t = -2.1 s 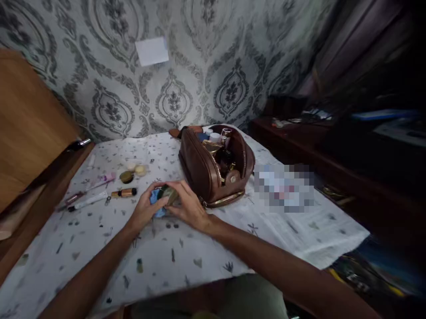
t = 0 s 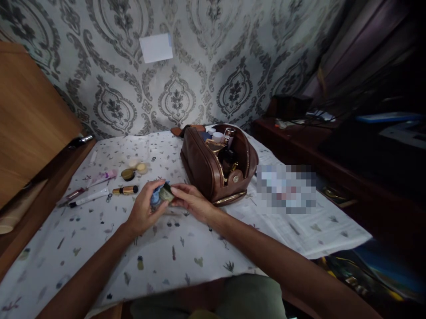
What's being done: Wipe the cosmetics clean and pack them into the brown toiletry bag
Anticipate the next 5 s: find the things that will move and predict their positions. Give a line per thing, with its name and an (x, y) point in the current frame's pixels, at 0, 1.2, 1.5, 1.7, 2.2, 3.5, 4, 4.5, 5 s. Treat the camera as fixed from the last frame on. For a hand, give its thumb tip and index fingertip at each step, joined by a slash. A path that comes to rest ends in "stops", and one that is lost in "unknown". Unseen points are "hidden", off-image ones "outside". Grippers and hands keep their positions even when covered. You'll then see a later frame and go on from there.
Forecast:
blue cleaning cloth: (156, 197) (159, 208) (158, 205) (156, 209) (158, 195) (205, 147) (190, 150) stops
small jar with dark green lid: (166, 193) (167, 191) (168, 192) (169, 194) (170, 201) (250, 115) (222, 131) hidden hidden
left hand: (166, 199)/(165, 183) (161, 189)/(169, 183) (163, 188)/(168, 182) (162, 187)/(172, 189) (164, 193)/(165, 186) (214, 144)/(209, 146) (204, 143)/(198, 147) stops
right hand: (171, 189)/(169, 189) (165, 203)/(167, 185) (169, 202)/(165, 182) (165, 206)/(164, 183) (162, 213)/(162, 193) (249, 113)/(245, 111) (218, 136)/(218, 130) (213, 147)/(209, 142) (219, 144)/(215, 146)

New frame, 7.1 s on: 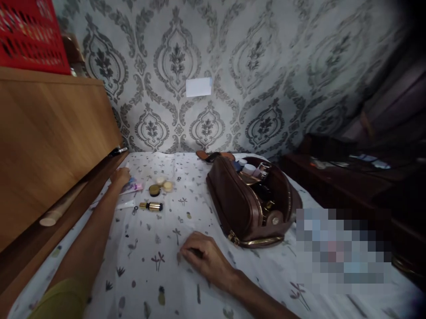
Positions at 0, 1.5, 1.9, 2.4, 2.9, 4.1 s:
white cosmetic stick with red band: hidden (177, 174) (192, 190) (198, 217) (195, 228) (199, 223)
right hand: (182, 250)/(180, 259) (182, 255)/(178, 260) (182, 253)/(178, 258) (199, 232)/(195, 219) (191, 230)/(192, 226) (201, 230)/(196, 220)

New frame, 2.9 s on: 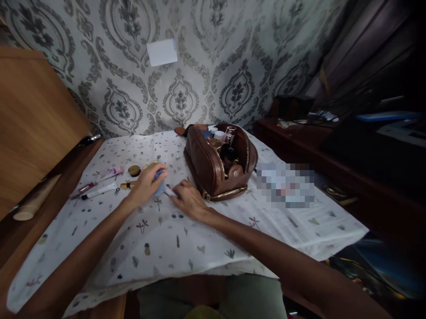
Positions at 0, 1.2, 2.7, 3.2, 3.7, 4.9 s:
blue cleaning cloth: (160, 182) (152, 181) (155, 195) (157, 196) (157, 197) (159, 192)
white cosmetic stick with red band: (170, 191) (168, 184) (165, 186) (165, 185) (167, 185) (162, 186)
left hand: (167, 173)/(168, 173) (149, 167)/(152, 171) (162, 178)/(163, 179) (164, 181)/(163, 181) (164, 181)/(164, 181) (167, 182)/(167, 184)

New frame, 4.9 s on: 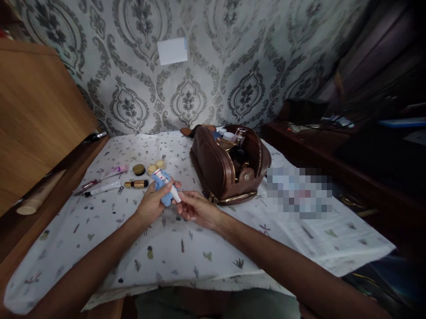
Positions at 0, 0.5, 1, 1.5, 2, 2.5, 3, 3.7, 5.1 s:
blue cleaning cloth: (164, 192) (165, 192) (162, 192) (163, 191) (188, 170) (255, 187) (224, 178) (221, 184) (217, 180)
white cosmetic stick with red band: (168, 186) (168, 184) (170, 184) (174, 196) (207, 188) (305, 150) (268, 152) (255, 165) (253, 164)
left hand: (174, 182)/(173, 184) (173, 183)/(175, 185) (178, 192)/(172, 201) (175, 186)/(169, 198) (191, 149)/(193, 171) (242, 184)/(261, 175) (251, 189)/(261, 185) (247, 194)/(253, 189) (235, 197)/(241, 197)
right hand: (178, 192)/(174, 203) (176, 194)/(178, 203) (177, 189)/(183, 198) (181, 190)/(182, 186) (223, 196)/(221, 191) (329, 147)/(318, 143) (274, 150)/(276, 151) (257, 161)/(260, 168) (260, 177)/(266, 187)

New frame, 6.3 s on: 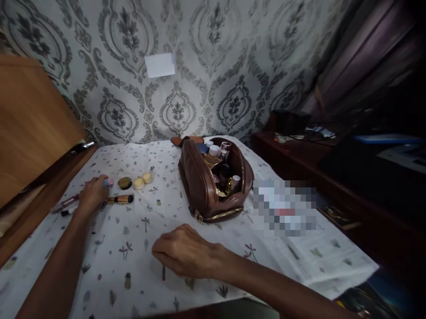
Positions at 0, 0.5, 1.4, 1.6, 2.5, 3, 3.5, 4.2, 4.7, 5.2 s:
blue cleaning cloth: (106, 183) (103, 178) (154, 206) (154, 205) (151, 214) hidden hidden (163, 204) (150, 201) (166, 215)
pink and white squeeze tube: (110, 182) (108, 174) (161, 233) (164, 229) (171, 229) (174, 227) (164, 239) (160, 224) (159, 217) (177, 209)
left hand: (108, 185)/(108, 180) (110, 178)/(108, 173) (166, 201)/(170, 203) (167, 201)/(167, 206) (166, 200)/(162, 211) (167, 200)/(167, 210) (161, 195)/(164, 210) (168, 205)/(174, 203) (161, 200)/(165, 202) (173, 222)/(175, 205)
right hand: (158, 253)/(163, 260) (153, 238)/(150, 240) (163, 211)/(162, 215) (162, 213)/(161, 213) (161, 217)/(161, 218) (167, 202)/(162, 218) (162, 217)/(158, 225) (161, 221)/(172, 204) (167, 211)/(169, 201) (168, 208)/(179, 208)

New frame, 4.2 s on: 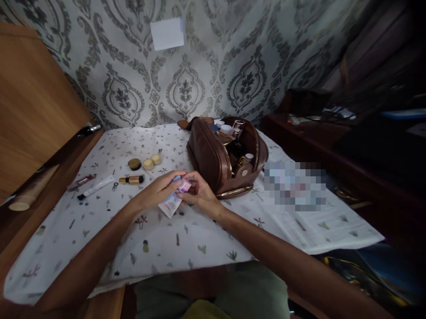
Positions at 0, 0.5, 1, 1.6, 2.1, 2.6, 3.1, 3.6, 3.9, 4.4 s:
blue cleaning cloth: (176, 180) (164, 178) (180, 191) (160, 187) (236, 202) (237, 210) (239, 211) (238, 201) (226, 183) (232, 184)
pink and white squeeze tube: (174, 198) (173, 192) (190, 185) (180, 196) (352, 147) (279, 151) (265, 160) (259, 162) (255, 163) (255, 163)
left hand: (182, 180)/(186, 180) (175, 177)/(177, 180) (187, 196)/(188, 182) (176, 189)/(175, 191) (253, 196)/(236, 167) (241, 212)/(245, 185) (238, 214)/(246, 184) (233, 201)/(249, 173) (222, 181)/(243, 162) (228, 181)/(248, 158)
right hand: (177, 195)/(185, 181) (183, 185)/(182, 177) (183, 183)/(192, 184) (189, 192)/(190, 188) (394, 143)/(418, 134) (287, 151)/(283, 136) (270, 159)/(258, 153) unknown

